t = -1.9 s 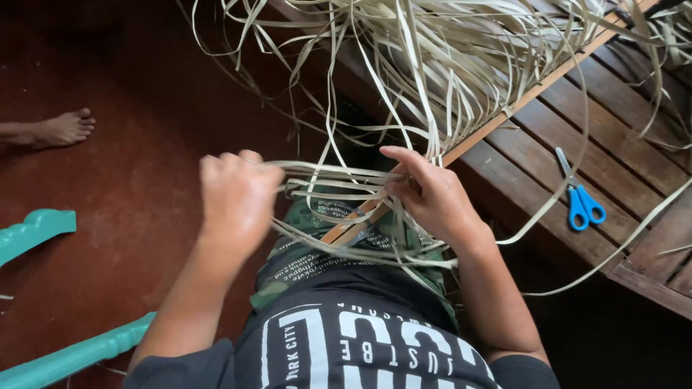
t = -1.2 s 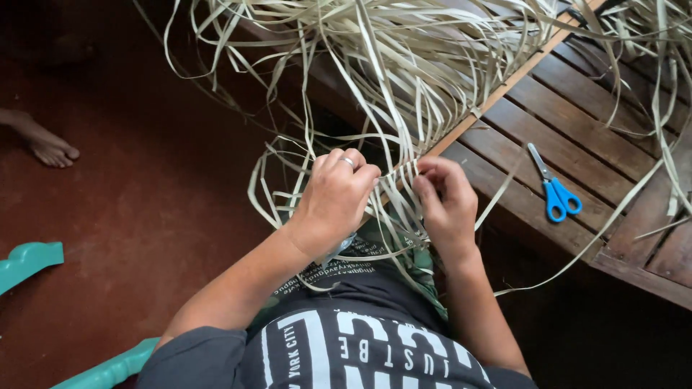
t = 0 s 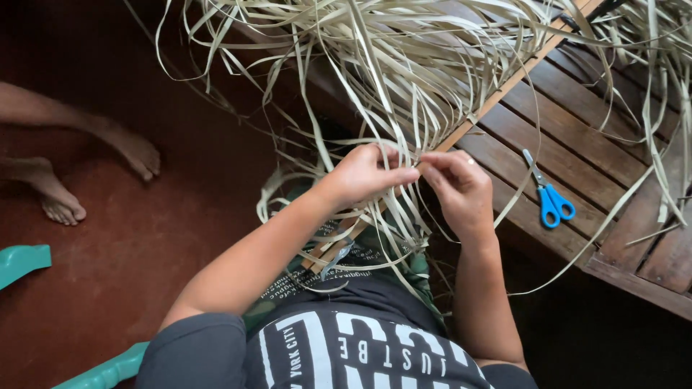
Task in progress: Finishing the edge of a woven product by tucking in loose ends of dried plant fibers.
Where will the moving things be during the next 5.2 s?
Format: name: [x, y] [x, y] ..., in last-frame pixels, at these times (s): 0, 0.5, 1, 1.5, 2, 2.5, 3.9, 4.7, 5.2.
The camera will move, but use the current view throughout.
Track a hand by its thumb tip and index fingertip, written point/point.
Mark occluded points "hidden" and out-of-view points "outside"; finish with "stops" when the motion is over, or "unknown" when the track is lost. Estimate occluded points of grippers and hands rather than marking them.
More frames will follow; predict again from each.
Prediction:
dried fiber weaving clamped on a wooden stick: [413, 113] [416, 111] [413, 113] [401, 124] [402, 120] [402, 122] [411, 114] [417, 111] [411, 115]
left hand: [426, 175]/[407, 177] [414, 174]/[376, 167] [423, 173]/[413, 166] [135, 37]/[153, 81] [406, 168]/[402, 173] [346, 122]/[334, 138] [398, 171]/[368, 167] [407, 160]/[394, 168] [395, 170]/[379, 173]
right hand: [416, 167]/[418, 156] [410, 159]/[421, 163] [412, 171]/[415, 173] [408, 175]/[407, 166] [414, 166]/[413, 165] [409, 169]/[408, 169] [417, 148]/[412, 139] [429, 134]/[435, 128] [419, 144]/[413, 140]

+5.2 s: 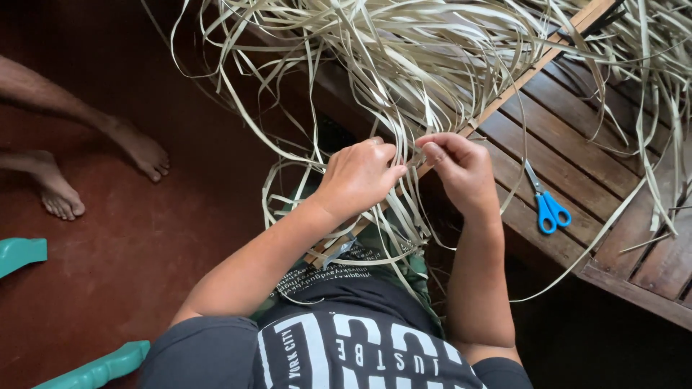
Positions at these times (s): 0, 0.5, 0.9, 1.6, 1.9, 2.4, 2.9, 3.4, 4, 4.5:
left hand: [400, 169]/[384, 172] [406, 126]/[401, 119] [426, 117]/[421, 125] [396, 161]/[375, 152] [394, 171]/[382, 173] [383, 184]/[372, 179] [390, 178]/[381, 183] [396, 189]/[382, 194] [380, 200]/[381, 204] [392, 187]/[379, 192]
right hand: [424, 145]/[418, 141] [418, 156]/[416, 152] [431, 146]/[437, 136] [429, 140]/[432, 134] [409, 160]/[427, 114] [410, 178]/[409, 123] [398, 187]/[406, 123] [423, 184]/[425, 175] [434, 183]/[437, 174] [415, 182]/[421, 128]

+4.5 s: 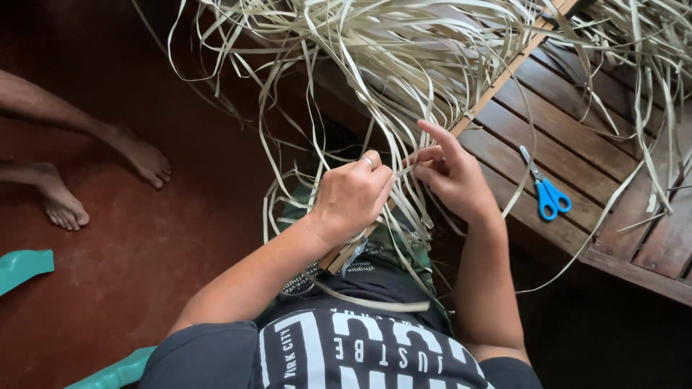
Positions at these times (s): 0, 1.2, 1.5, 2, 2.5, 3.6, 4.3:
left hand: [393, 179]/[380, 185] [399, 189]/[388, 197] [399, 189]/[389, 192] [395, 189]/[385, 195] [395, 184]/[393, 181] [391, 179]/[378, 190] [393, 179]/[385, 191]
right hand: [415, 174]/[419, 121] [407, 179]/[401, 145] [413, 179]/[407, 128] [411, 169]/[418, 115] [432, 152]/[430, 145] [428, 179]/[428, 173] [417, 177]/[418, 185]

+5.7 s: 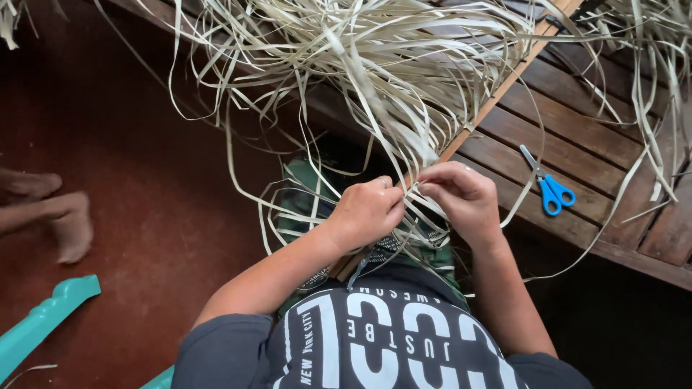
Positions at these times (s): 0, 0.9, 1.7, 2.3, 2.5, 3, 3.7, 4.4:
left hand: [402, 201]/[392, 207] [403, 203]/[397, 205] [400, 196]/[394, 197] [399, 202]/[406, 205] [403, 199]/[397, 201] [406, 193]/[398, 194] stops
right hand: [416, 187]/[419, 176] [409, 209]/[413, 202] [420, 213]/[424, 210] [420, 196]/[418, 199] [447, 204]/[452, 187] [417, 183]/[419, 174] [414, 186]/[420, 180] [405, 219]/[411, 211]

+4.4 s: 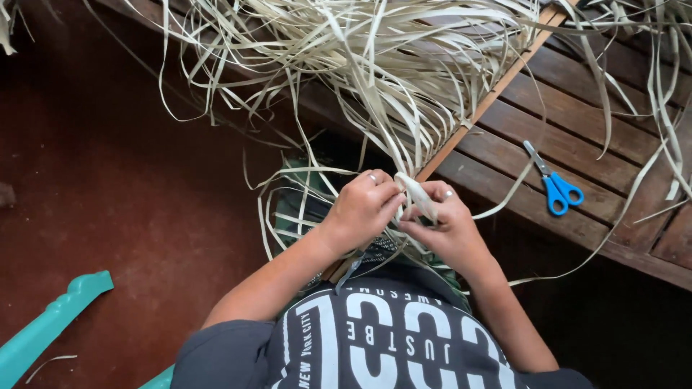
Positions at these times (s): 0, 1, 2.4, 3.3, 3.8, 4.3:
dried fiber weaving clamped on a wooden stick: [409, 124] [410, 126] [418, 117] [423, 116] [425, 114] [420, 117]
left hand: [401, 195]/[397, 196] [409, 194]/[402, 195] [412, 184]/[406, 185] [415, 181]/[404, 177] [421, 178]/[417, 173] [415, 175]/[406, 179]
right hand: [398, 225]/[404, 216] [410, 191]/[417, 176] [417, 177]/[424, 163] [407, 193]/[413, 195] [421, 178]/[443, 182] [439, 198]/[448, 170]

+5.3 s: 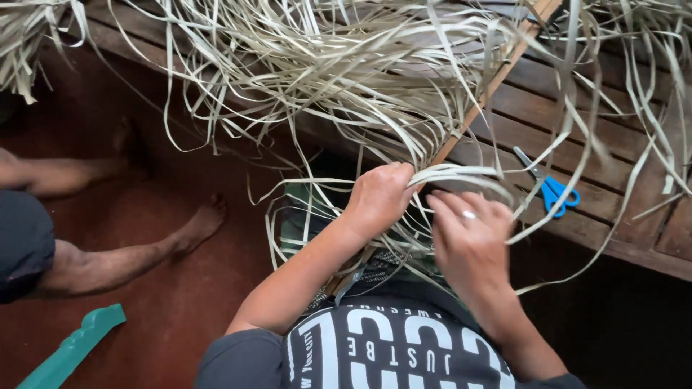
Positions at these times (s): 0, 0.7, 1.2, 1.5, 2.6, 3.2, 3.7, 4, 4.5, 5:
dried fiber weaving clamped on a wooden stick: [409, 130] [409, 133] [401, 135] [396, 136] [404, 138] [406, 137] [408, 138] [406, 136] [407, 135] [400, 136]
left hand: [416, 187]/[405, 184] [345, 89]/[361, 84] [371, 208]/[379, 201] [369, 210]/[370, 210] [395, 210]/[385, 212] [413, 220]/[388, 197] [390, 235]/[384, 180] [402, 195]/[390, 187] [402, 182]/[396, 183] [382, 155]/[367, 162]
right hand: [438, 216]/[429, 197] [398, 253]/[420, 261] [409, 194]/[413, 147] [403, 198]/[400, 149] [408, 195]/[401, 182] [435, 199]/[431, 187] [422, 247]/[410, 233] [479, 220]/[480, 210] [428, 213]/[428, 195] [399, 182]/[397, 178]

